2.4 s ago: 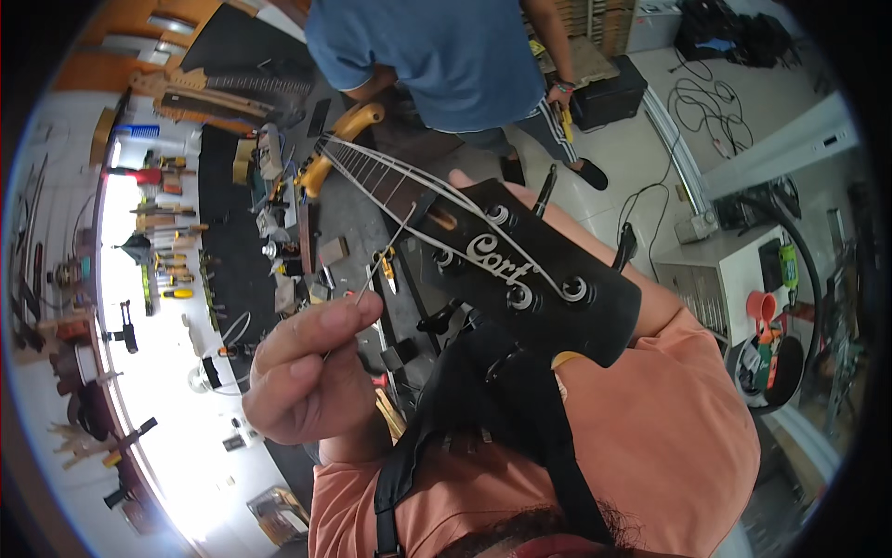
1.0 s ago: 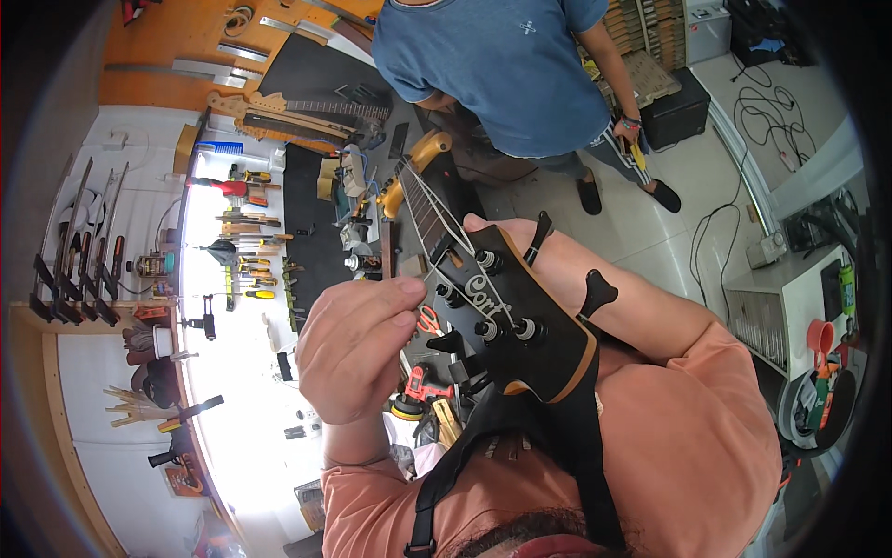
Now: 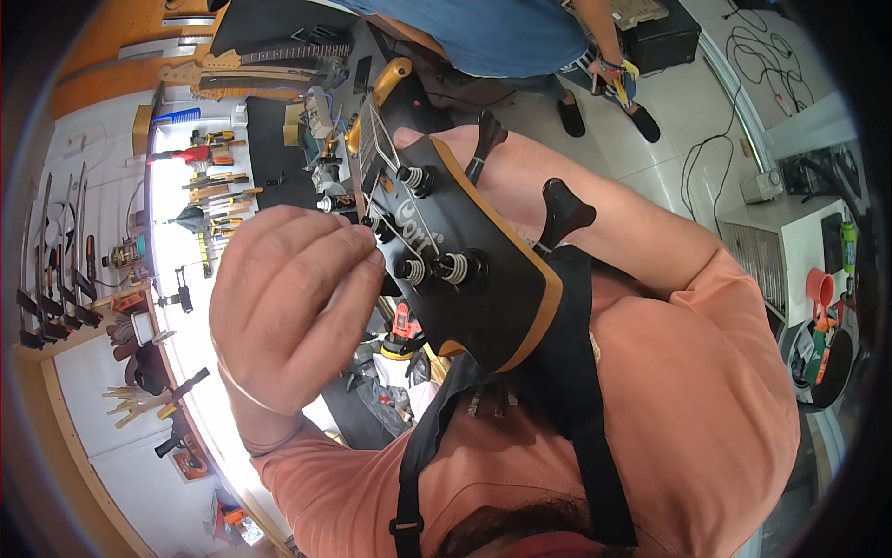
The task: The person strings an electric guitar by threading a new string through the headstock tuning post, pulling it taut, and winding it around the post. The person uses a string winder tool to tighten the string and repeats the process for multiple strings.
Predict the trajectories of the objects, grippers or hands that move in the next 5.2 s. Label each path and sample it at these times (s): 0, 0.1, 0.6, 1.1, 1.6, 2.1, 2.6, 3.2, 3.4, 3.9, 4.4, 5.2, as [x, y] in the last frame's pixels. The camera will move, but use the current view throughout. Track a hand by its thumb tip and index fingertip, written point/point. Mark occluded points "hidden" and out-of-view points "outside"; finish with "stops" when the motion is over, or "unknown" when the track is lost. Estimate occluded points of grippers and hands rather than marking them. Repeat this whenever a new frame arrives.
Cort bass guitar with yellow wood body and black headstock: [425, 223] [428, 222] [433, 222] [431, 222] [433, 223] [436, 222] [432, 226] [430, 228] [430, 229] [434, 229] [446, 225] [473, 204]
thin metal wire: [379, 216] [373, 201] [374, 197] [369, 194] [359, 186] [364, 208] [375, 203] [388, 191] [391, 185] [383, 175] [367, 178] [386, 185]
left hand: [368, 287]/[368, 251] [366, 284]/[364, 240] [358, 279]/[345, 281] [340, 224]/[334, 215] [316, 206]/[310, 187] [345, 265]/[337, 246] [371, 250]/[365, 250] [376, 241]/[374, 217] [359, 201]/[373, 181] [326, 175]/[342, 156] [322, 180]/[317, 165] [374, 180]/[385, 173]
right hand: [431, 183]/[377, 161] [428, 175]/[380, 160] [417, 150]/[384, 160] [428, 173]/[393, 178] [434, 173]/[400, 172] [421, 158]/[404, 173] [428, 173]/[403, 184] [424, 165]/[391, 172] [426, 172]/[383, 170] [430, 166]/[398, 172] [413, 135]/[398, 177] [451, 131]/[428, 177]

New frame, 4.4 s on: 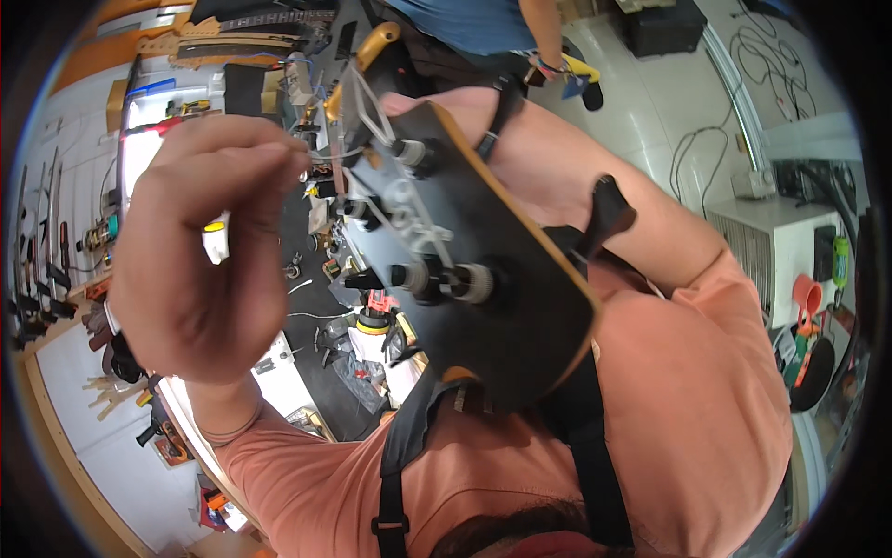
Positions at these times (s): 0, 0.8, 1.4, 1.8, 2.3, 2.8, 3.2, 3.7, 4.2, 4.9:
Cort bass guitar with yellow wood body and black headstock: [425, 206] [458, 185] [458, 178] [449, 181] [450, 199] [447, 202] [445, 204] [445, 204] [438, 217] [435, 208]
thin metal wire: [329, 156] [351, 166] [372, 176] [392, 172] [402, 175] [416, 151] [393, 161] [402, 204] [399, 170] [378, 168]
left hand: [276, 159]/[263, 143] [338, 158]/[348, 152] [345, 245]/[351, 241] [372, 249]/[376, 282] [375, 260]/[384, 277] [375, 192]/[377, 196] [340, 178]/[342, 174] [375, 266]/[367, 269] [364, 240]/[383, 242] [286, 215]/[334, 204]
right hand: [391, 102]/[371, 150] [436, 99]/[406, 151] [441, 89]/[411, 139] [442, 96]/[412, 146] [424, 106]/[412, 155] [429, 111]/[403, 149] [433, 114]/[405, 148] [418, 108]/[394, 148] [407, 102]/[402, 160] [419, 105]/[399, 146]

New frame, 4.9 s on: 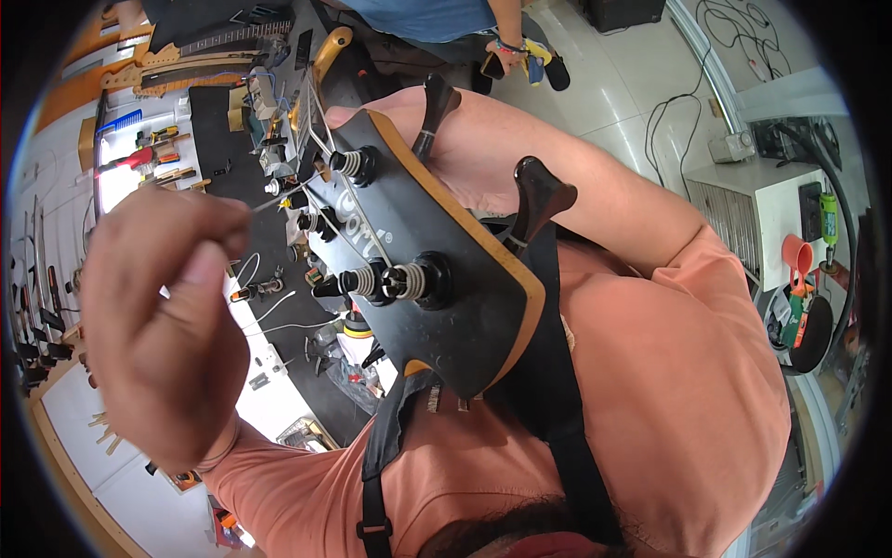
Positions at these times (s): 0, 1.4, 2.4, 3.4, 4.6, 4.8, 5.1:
thin metal wire: [276, 198] [321, 167] [292, 172] [306, 204] [331, 195] [325, 191] [331, 172]
left hand: [211, 252]/[232, 242] [291, 205]/[285, 215] [234, 191]/[210, 204] [286, 288]/[263, 306] [312, 268]/[299, 240] [309, 255]/[308, 228] [289, 182]/[294, 151]
right hand: [341, 118]/[330, 161] [343, 117]/[344, 162] [359, 116]/[340, 150] [346, 123]/[345, 161] [360, 150]/[347, 167] [360, 148]/[345, 168] [352, 132]/[343, 165]

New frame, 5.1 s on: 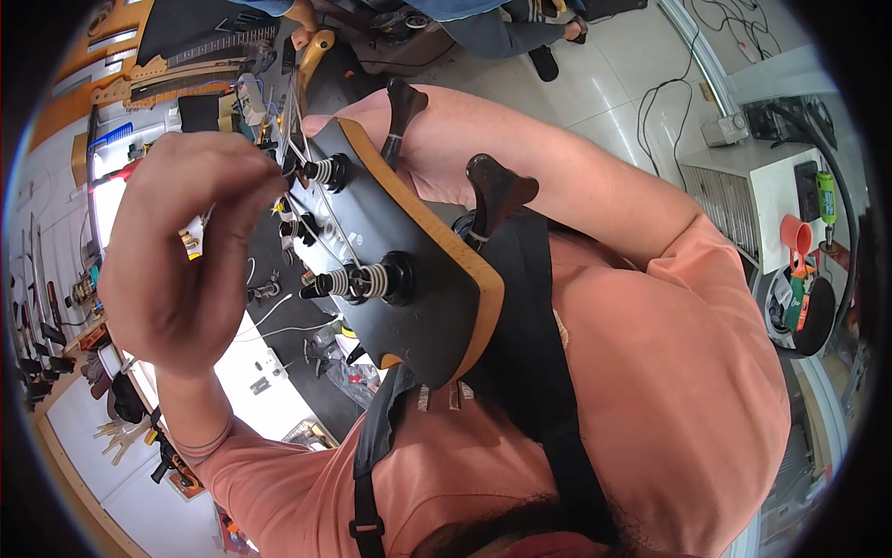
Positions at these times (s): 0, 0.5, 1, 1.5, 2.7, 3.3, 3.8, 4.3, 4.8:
Cort bass guitar with yellow wood body and black headstock: [355, 219] [365, 215] [413, 147] [411, 139] [361, 178] [344, 222] [325, 245] [354, 288] [380, 269]
thin metal wire: [290, 170] [271, 186] [274, 210] [253, 223] [261, 329] [281, 376] [277, 384] [404, 406] [440, 389]
left hand: [253, 183]/[249, 154] [203, 189]/[187, 175] [269, 279]/[249, 280] [283, 299]/[251, 274] [275, 341]/[264, 361] [275, 399]/[274, 403] [273, 407]/[281, 405] [405, 428]/[407, 427] [446, 406]/[449, 404]
right hand: [320, 130]/[314, 164] [311, 127]/[312, 165] [332, 101]/[309, 151] [318, 106]/[307, 167] [297, 209]/[297, 240] [331, 277]/[331, 280] [348, 304]/[358, 313] [388, 331]/[399, 337] [412, 319]/[427, 320]

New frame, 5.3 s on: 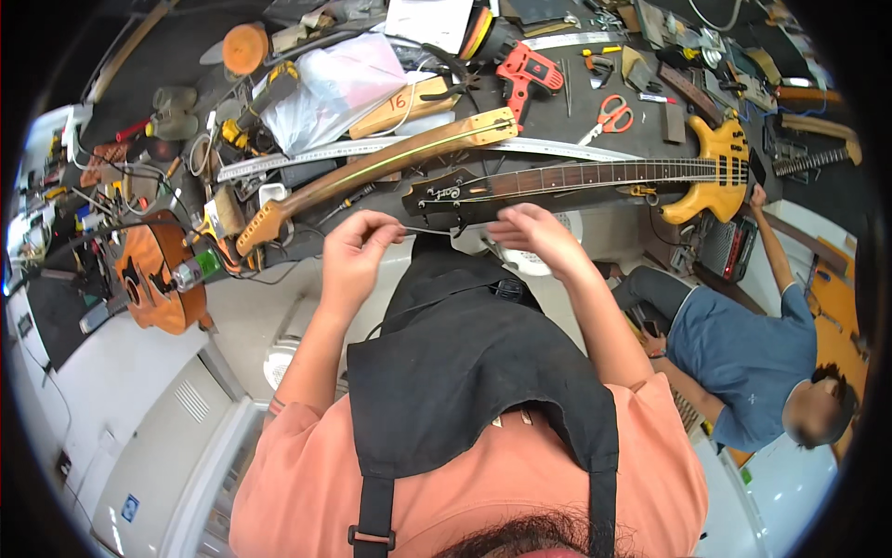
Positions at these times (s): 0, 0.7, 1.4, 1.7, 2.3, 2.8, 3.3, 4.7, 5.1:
thin metal wire: [426, 232] [583, 221] [662, 411] [650, 485] [624, 521] [623, 515] [625, 511] [603, 525] [599, 526]
black-handled pliers: [454, 77] [464, 83] [479, 94] [635, 447] [622, 486] [618, 479] [619, 470] [599, 482] [591, 481]
left hand: [394, 229]/[397, 229] [440, 97]/[453, 48] [465, 96]/[470, 79] [630, 429]/[654, 435] [613, 474]/[636, 481] [611, 466]/[632, 474] [610, 458]/[631, 467] [594, 469]/[614, 479] [584, 468]/[606, 476]
right hand: [513, 213]/[506, 210] [611, 241]/[606, 237] [657, 420]/[661, 419] [644, 489]/[649, 490] [618, 520]/[623, 524] [617, 515]/[621, 519] [618, 510]/[623, 515] [597, 521]/[605, 531] [595, 523]/[606, 529]

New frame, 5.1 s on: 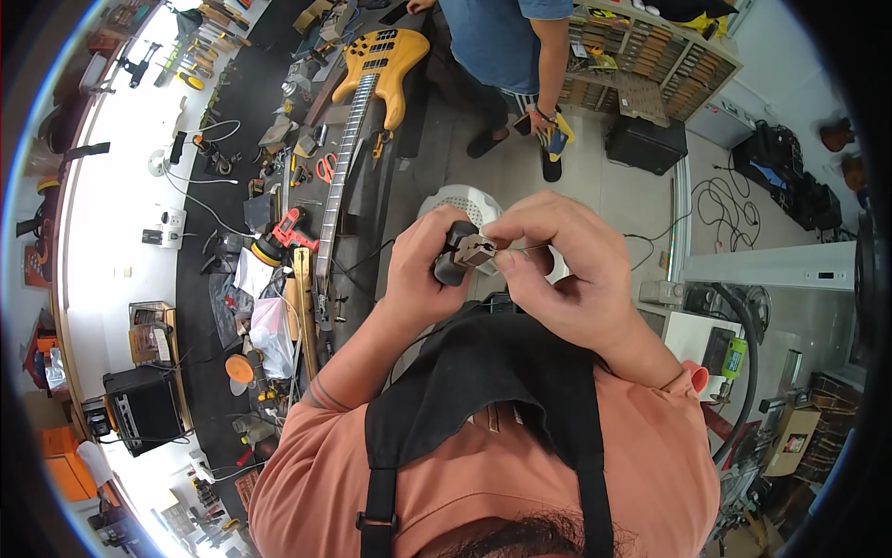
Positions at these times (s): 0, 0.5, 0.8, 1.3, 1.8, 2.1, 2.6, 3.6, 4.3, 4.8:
thin metal wire: [496, 250] [508, 275] [493, 284] [494, 280] [503, 277] [508, 276] [509, 275] [510, 272] [517, 279] [518, 294]
black-handled pliers: [464, 252] [471, 277] [468, 276] [472, 274] [475, 272] [477, 270] [479, 271] [479, 270] [473, 285] [477, 297]
left hand: [471, 258]/[468, 227] [481, 298]/[479, 268] [480, 291]/[483, 258] [486, 288]/[493, 258] [487, 286]/[498, 256] [487, 285]/[500, 256] [489, 286]/[500, 255] [493, 285]/[500, 255] [490, 307]/[500, 270] [485, 334]/[501, 300]
right hand: [507, 256]/[504, 234] [519, 275]/[515, 264] [510, 290]/[516, 277] [515, 291]/[520, 275] [521, 285]/[526, 269] [523, 283]/[529, 267] [530, 280]/[533, 263] [527, 275]/[532, 261] [524, 286]/[513, 262] [531, 303]/[529, 283]

